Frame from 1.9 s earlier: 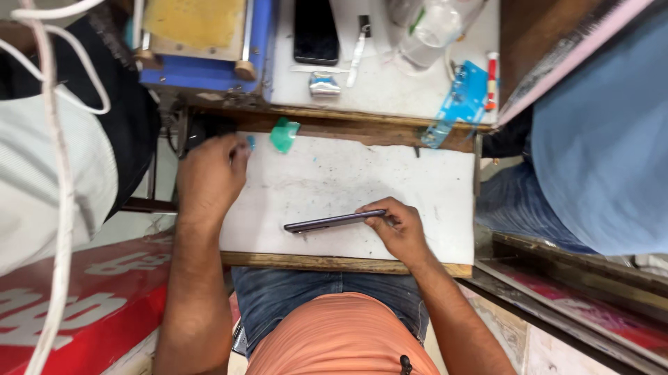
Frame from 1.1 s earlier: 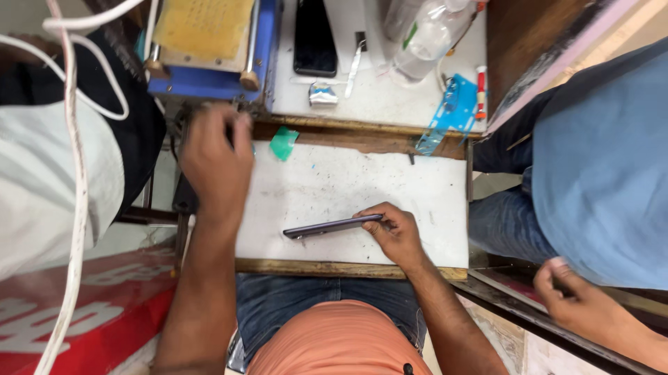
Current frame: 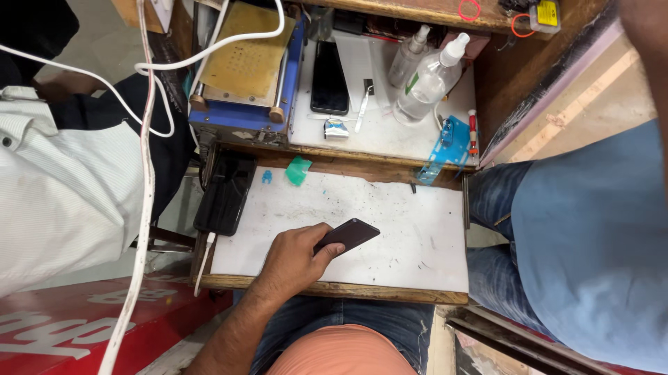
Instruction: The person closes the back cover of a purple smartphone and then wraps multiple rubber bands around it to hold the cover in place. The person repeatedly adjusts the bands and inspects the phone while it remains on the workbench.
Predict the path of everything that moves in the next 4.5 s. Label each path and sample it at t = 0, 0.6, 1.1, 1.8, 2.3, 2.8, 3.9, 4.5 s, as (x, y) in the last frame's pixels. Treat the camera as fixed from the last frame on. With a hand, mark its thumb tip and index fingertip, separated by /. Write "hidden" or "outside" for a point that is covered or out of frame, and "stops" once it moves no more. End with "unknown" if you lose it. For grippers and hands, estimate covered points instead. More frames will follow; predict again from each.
purple smartphone: (336, 242) (345, 245) (352, 248) (343, 240) (342, 246) (321, 232) (347, 252) (365, 212)
pair of orange rubber bands: hidden hidden hidden hidden hidden (380, 214) (385, 241) (385, 241)
left hand: (343, 247)/(331, 244) (350, 250)/(336, 248) (357, 256)/(342, 253) (348, 242)/(338, 241) (348, 249)/(338, 247) (321, 233)/(318, 229) (347, 250)/(360, 235) (362, 220)/(360, 205)
right hand: (550, 172)/(552, 168) (555, 315)/(549, 302) (554, 360)/(538, 343) (529, 242)/(510, 237) (530, 221)/(514, 224) (382, 231)/(384, 227) (396, 221)/(385, 217) (492, 194)/(444, 179)

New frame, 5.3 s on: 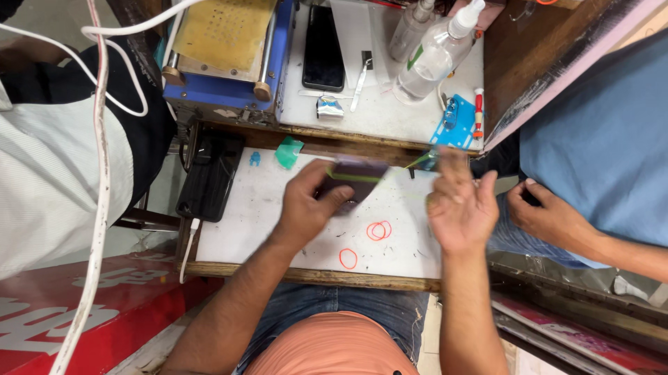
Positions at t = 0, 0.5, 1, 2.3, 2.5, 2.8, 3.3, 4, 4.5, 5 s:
purple smartphone: (348, 187) (351, 194) (340, 199) (365, 190) (361, 189) (368, 207) (368, 218) (362, 252) (362, 252) (344, 213)
green rubber band: (360, 176) (360, 190) (349, 177) (385, 179) (384, 180) (394, 206) (398, 221) (401, 241) (407, 238) (362, 174)
left hand: (350, 189)/(348, 170) (350, 201)/(347, 185) (342, 189)/(344, 177) (375, 199)/(372, 186) (383, 207)/(371, 190) (378, 232)/(375, 202) (376, 246)/(379, 215) (380, 241)/(394, 238) (381, 240)/(393, 239) (325, 176)/(377, 190)
right hand: (497, 180)/(455, 168) (372, 227)/(381, 218) (403, 204)/(412, 205) (389, 195)/(397, 162) (394, 203)/(404, 166) (426, 168)/(406, 176) (422, 167)/(404, 198) (401, 198)/(394, 230) (416, 188)/(411, 225) (386, 192)/(393, 163)

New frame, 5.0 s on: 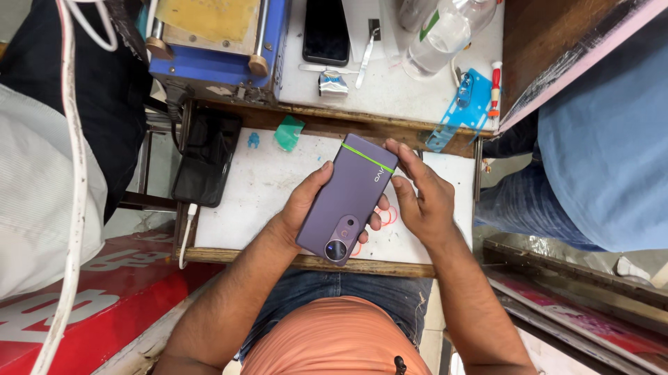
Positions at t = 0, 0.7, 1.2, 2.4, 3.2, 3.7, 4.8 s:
purple smartphone: (348, 199) (306, 186) (320, 213) (308, 192) (325, 204) (346, 207) (351, 227)
green rubber band: (367, 157) (303, 143) (325, 180) (316, 159) (336, 177) (378, 186) (367, 186)
orange rubber band: (356, 248) (356, 248) (377, 199) (338, 195) (334, 200) (357, 203) (353, 215)
left hand: (327, 159)/(383, 174) (295, 173)/(331, 169) (307, 218)/(351, 196) (316, 207)/(349, 190) (328, 222)/(362, 200) (353, 228)/(354, 199) (339, 224)/(389, 224)
right hand: (393, 176)/(401, 145) (360, 237)/(361, 221) (372, 209)/(377, 210) (439, 214)/(437, 212) (435, 208)/(433, 218) (393, 277)/(381, 250) (392, 199)/(397, 172)

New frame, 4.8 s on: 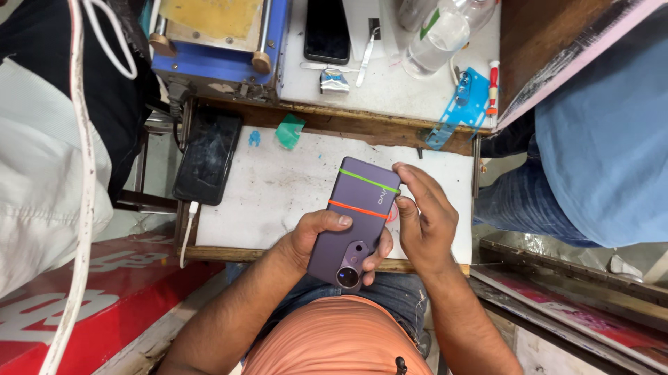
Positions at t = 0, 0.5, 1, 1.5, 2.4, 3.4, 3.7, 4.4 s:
purple smartphone: (354, 222) (357, 228) (371, 271) (357, 278) (341, 206) (302, 200) (301, 189) (348, 229)
green rubber band: (369, 181) (371, 185) (414, 252) (399, 262) (384, 192) (345, 228) (316, 231) (323, 268)
orange rubber band: (358, 209) (361, 214) (386, 263) (378, 271) (365, 198) (330, 217) (308, 211) (332, 253)
left hand: (343, 219)/(392, 219) (350, 223)/(390, 236) (378, 270)/(384, 298) (369, 276)/(367, 310) (316, 205)/(339, 186) (292, 195)/(289, 180) (296, 176)/(298, 163) (351, 215)/(365, 193)
right hand: (394, 195)/(399, 168) (406, 184)/(400, 172) (393, 223)/(371, 243) (370, 227)/(372, 248) (367, 227)/(391, 173) (340, 242)/(338, 221) (383, 211)/(383, 198) (383, 200)/(376, 199)

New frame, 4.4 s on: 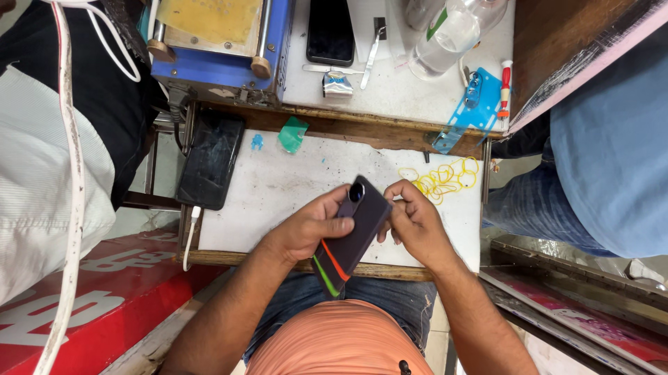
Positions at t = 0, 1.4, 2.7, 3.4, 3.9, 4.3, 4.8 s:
purple smartphone: (351, 235) (345, 251) (358, 204) (370, 203) (372, 208) (379, 230) (375, 254)
green rubber band: (325, 276) (306, 275) hidden hidden hidden hidden hidden
yellow rubber band: hidden (381, 233) (378, 199) (403, 195) (401, 196) (419, 231) (409, 249)
left hand: (353, 223)/(369, 199) (358, 254)/(367, 228) (367, 204)/(375, 187) (371, 206)/(387, 188) (384, 224)/(389, 181) (388, 250)/(402, 200) (396, 279)/(401, 233)
right hand: (388, 205)/(381, 205) (421, 259)/(409, 248) (388, 259)/(384, 226) (402, 201)/(404, 183) (405, 218)/(404, 205) (434, 174)/(417, 197) (424, 214)/(412, 226)

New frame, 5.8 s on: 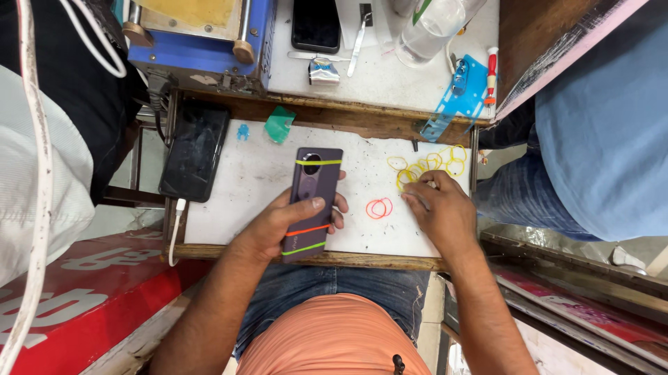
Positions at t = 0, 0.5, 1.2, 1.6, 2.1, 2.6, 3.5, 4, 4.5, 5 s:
purple smartphone: (312, 204) (317, 208) (319, 209) (318, 209) (323, 217) (326, 240) (358, 231) (316, 211) (337, 222) (348, 219)
green rubber band: (304, 249) (305, 251) (304, 249) (304, 253) (312, 264) (288, 272) (297, 262) (302, 257) (308, 257) hidden
orange rubber band: (308, 229) (310, 233) (310, 234) (309, 237) (315, 247) hidden hidden (303, 242) (314, 248) hidden
yellow rubber band: (318, 161) (328, 170) (331, 172) (329, 173) (327, 181) (338, 224) (373, 227) (321, 180) (358, 200) (381, 198)
yellow rubber band: hidden hidden (453, 171) (453, 171) (408, 216) (404, 214) (362, 228) (349, 196) (350, 213) (368, 212)
left hand: (320, 202)/(341, 178) (326, 209)/(347, 188) (329, 211)/(351, 191) (322, 212)/(349, 196) (311, 219)/(358, 207) (322, 269)/(364, 237) (356, 266)/(383, 211) (317, 235)/(358, 202) (353, 244)/(382, 216) (361, 236)/(356, 209)
right hand: (409, 198)/(411, 189) (426, 173)/(427, 164) (458, 175)/(465, 167) (458, 179)/(465, 175) (416, 217)/(415, 218) (443, 219)/(408, 219) (507, 167)/(441, 139) (500, 190)/(480, 208) (431, 232)/(413, 240) (447, 229)/(384, 220)

